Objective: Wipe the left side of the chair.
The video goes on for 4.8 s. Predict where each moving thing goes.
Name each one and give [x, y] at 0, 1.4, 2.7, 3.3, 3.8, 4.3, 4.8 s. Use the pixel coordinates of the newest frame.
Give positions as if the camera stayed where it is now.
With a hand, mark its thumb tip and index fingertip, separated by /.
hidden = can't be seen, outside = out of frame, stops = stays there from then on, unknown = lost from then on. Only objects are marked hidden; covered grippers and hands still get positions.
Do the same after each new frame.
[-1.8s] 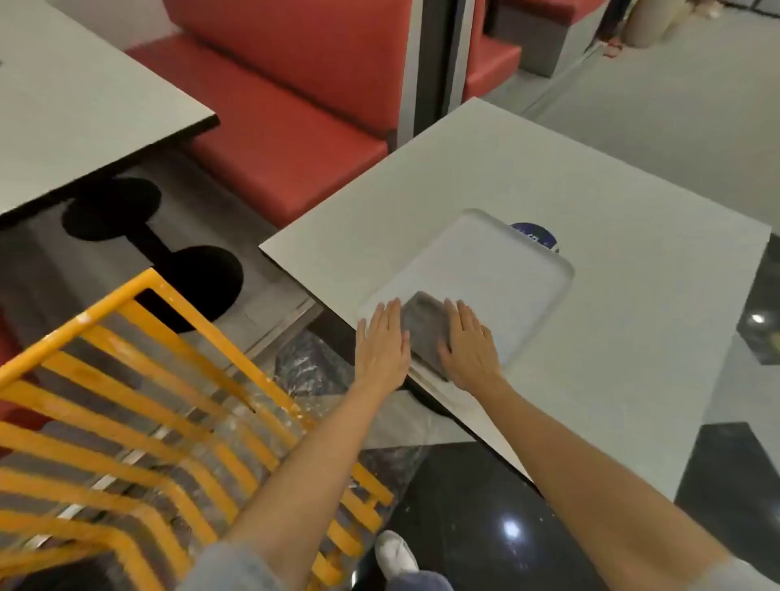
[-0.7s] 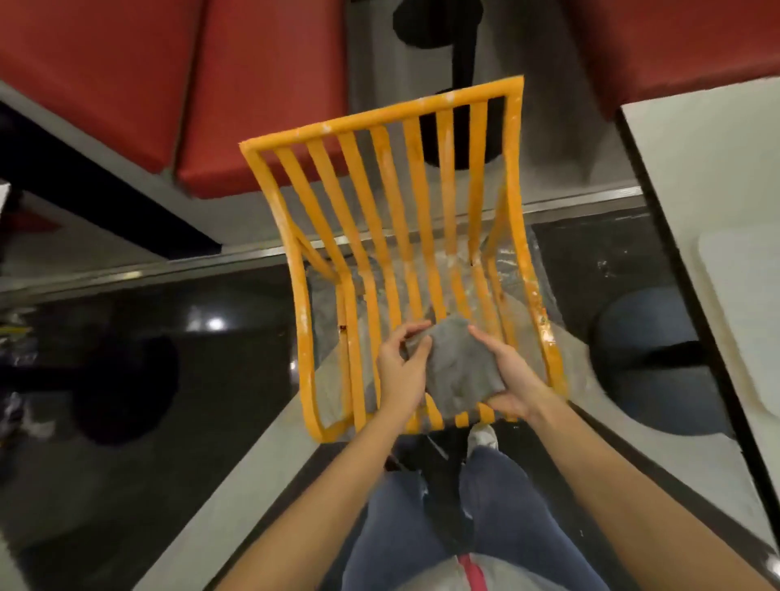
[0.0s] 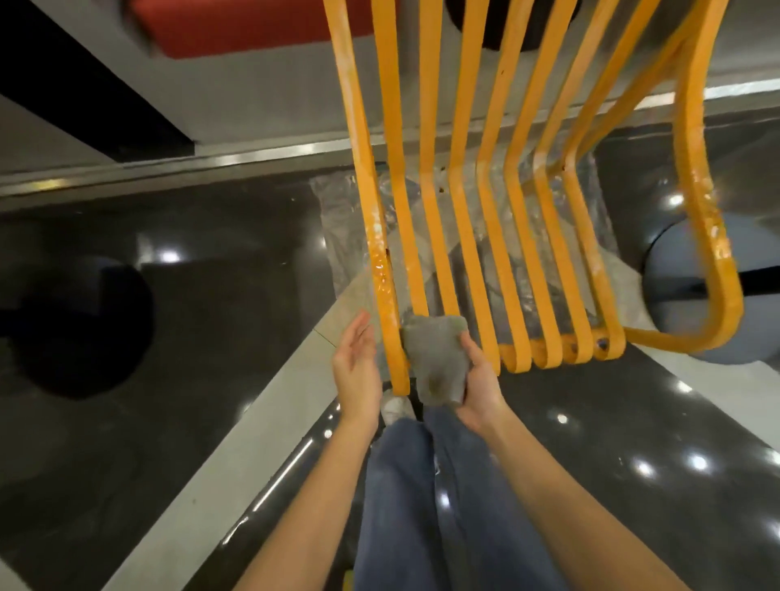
gray rag: [436, 358] [399, 321] [391, 265] [375, 287] [394, 239] [403, 243] [375, 220]
left hand: [369, 330]/[364, 312] [358, 320]/[360, 303] [386, 326]/[359, 301] [386, 327]/[352, 308] [385, 325]/[345, 309] [387, 328]/[346, 305] [388, 329]/[341, 303]
right hand: [461, 327]/[433, 336] [389, 312]/[394, 299] [381, 258]/[384, 254] [388, 249]/[370, 264] [396, 210]/[370, 224] [408, 231]/[385, 235] [372, 213]/[374, 211]

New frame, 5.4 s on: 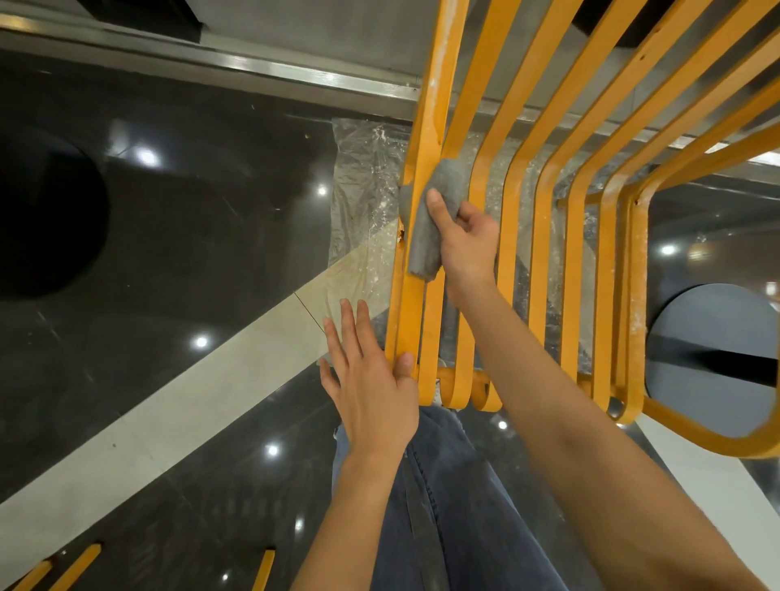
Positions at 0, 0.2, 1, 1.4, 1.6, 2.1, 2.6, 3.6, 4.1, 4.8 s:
gray rag: [433, 217] [441, 199] [404, 233] [414, 280] [418, 210] [429, 232] [422, 254] [415, 225] [418, 184] [432, 190]
left hand: [402, 347]/[357, 299] [403, 350]/[363, 300] [407, 353]/[347, 299] [403, 355]/[346, 303] [404, 353]/[343, 309] [404, 349]/[347, 314] [403, 276]/[404, 243] [407, 179]/[450, 200] [403, 132]/[441, 156] [445, 169]/[406, 130]
right hand: [429, 197]/[421, 219] [452, 160]/[414, 187] [443, 181]/[408, 207] [409, 268]/[419, 251] [423, 185]/[417, 209] [438, 197]/[407, 210] [435, 251]/[434, 221] [461, 287]/[459, 265] [410, 286]/[424, 276] [413, 289]/[424, 279]

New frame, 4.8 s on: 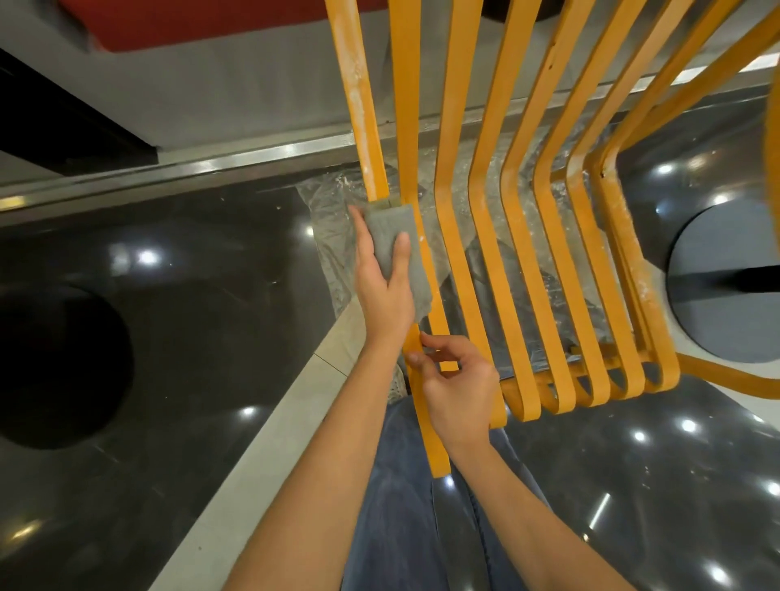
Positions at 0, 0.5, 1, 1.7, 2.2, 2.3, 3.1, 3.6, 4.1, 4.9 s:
gray rag: [400, 256] [388, 234] [382, 184] [380, 187] [395, 286] [392, 268] [411, 318] [421, 358] [425, 386] [433, 398]
left hand: [404, 236]/[359, 211] [358, 192]/[395, 206] [379, 170]/[379, 172] [403, 196]/[381, 183] [364, 254]/[417, 266] [360, 234]/[405, 239] [419, 337]/[403, 304] [411, 383]/[381, 344] [415, 400]/[360, 370] [423, 454]/[376, 428]
right hand: [414, 350]/[421, 337] [409, 346]/[418, 334] [391, 319]/[411, 276] [392, 316]/[406, 276] [394, 323]/[409, 315] [401, 337]/[416, 325] [422, 322]/[414, 300] [424, 317]/[398, 340] [425, 348]/[399, 360] [430, 351]/[405, 370]

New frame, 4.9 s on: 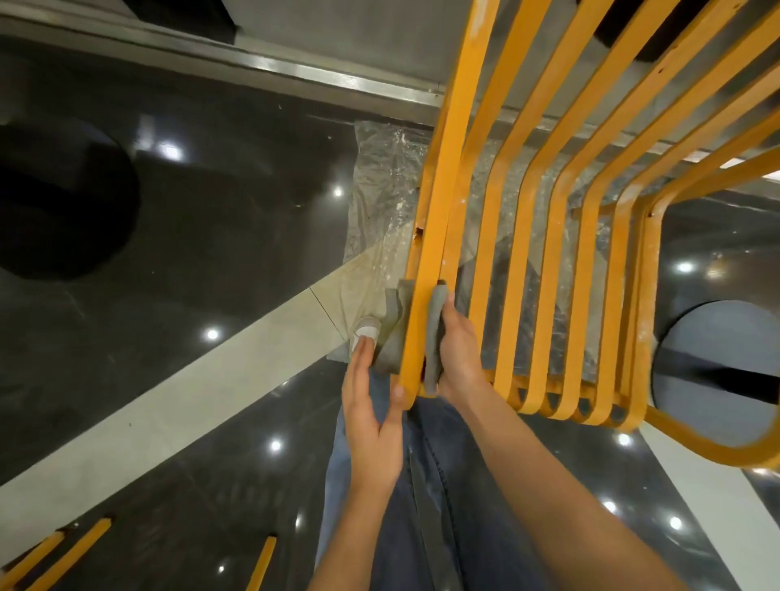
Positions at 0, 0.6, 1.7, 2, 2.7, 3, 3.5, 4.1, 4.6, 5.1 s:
gray rag: [429, 334] [437, 256] [461, 131] [482, 37] outside [484, 0] outside [488, 0] outside outside
left hand: [401, 379]/[366, 340] [385, 375]/[353, 334] [420, 199]/[415, 163] [443, 151]/[433, 105] [450, 128]/[442, 91] [454, 130]/[444, 94] [457, 136]/[443, 96] [455, 134]/[444, 98] stops
right hand: [443, 291]/[413, 299] [446, 227]/[429, 225] [462, 122]/[454, 155] [481, 17]/[470, 44] outside outside outside outside outside outside

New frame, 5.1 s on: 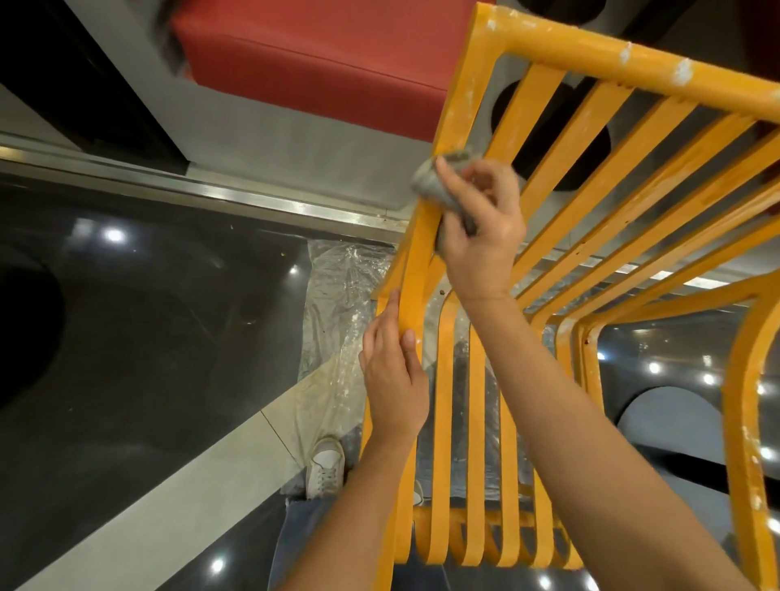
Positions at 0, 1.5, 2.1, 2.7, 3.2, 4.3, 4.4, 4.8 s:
gray rag: [444, 189] [449, 232] [450, 197] [446, 241] [482, 290] [410, 204] [401, 241] [402, 236]
left hand: [408, 325]/[395, 288] [404, 324]/[393, 288] [401, 324]/[392, 291] [401, 324]/[393, 288] [385, 317]/[387, 290] [407, 218]/[411, 203] [401, 257]/[401, 240] [405, 256]/[409, 236]
right hand: [464, 201]/[449, 160] [448, 227]/[440, 206] [452, 211]/[452, 194] [447, 240]/[429, 235] [511, 253]/[500, 252] [413, 328]/[433, 275] [413, 329]/[432, 274] [414, 335]/[430, 276]

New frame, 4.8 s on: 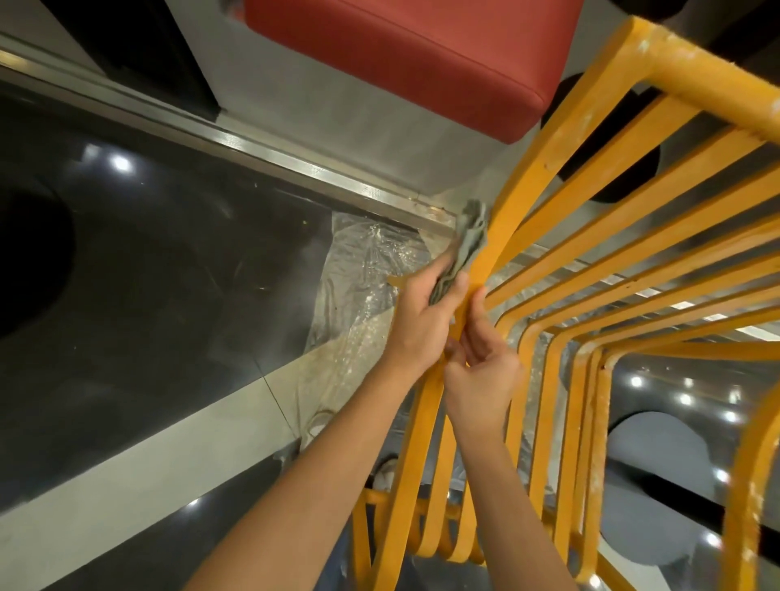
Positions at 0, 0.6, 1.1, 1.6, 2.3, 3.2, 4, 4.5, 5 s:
gray rag: [462, 249] [460, 229] [570, 236] [519, 202] [534, 187] [600, 100] [569, 187] [577, 175] [587, 153]
left hand: [463, 272]/[468, 248] [470, 242]/[478, 237] [578, 300]/[590, 209] [474, 119]/[525, 119] [452, 132]/[525, 137] [479, 271]/[493, 175] [487, 268]/[491, 180] [499, 265]/[494, 179] [485, 264]/[491, 182]
right hand: [452, 349]/[480, 292] [447, 349]/[477, 291] [592, 211]/[551, 197] [511, 208]/[522, 167] [562, 203]/[537, 167] [619, 132]/[618, 75] [579, 178]/[606, 140] [587, 165]/[591, 145] [607, 133]/[599, 108]

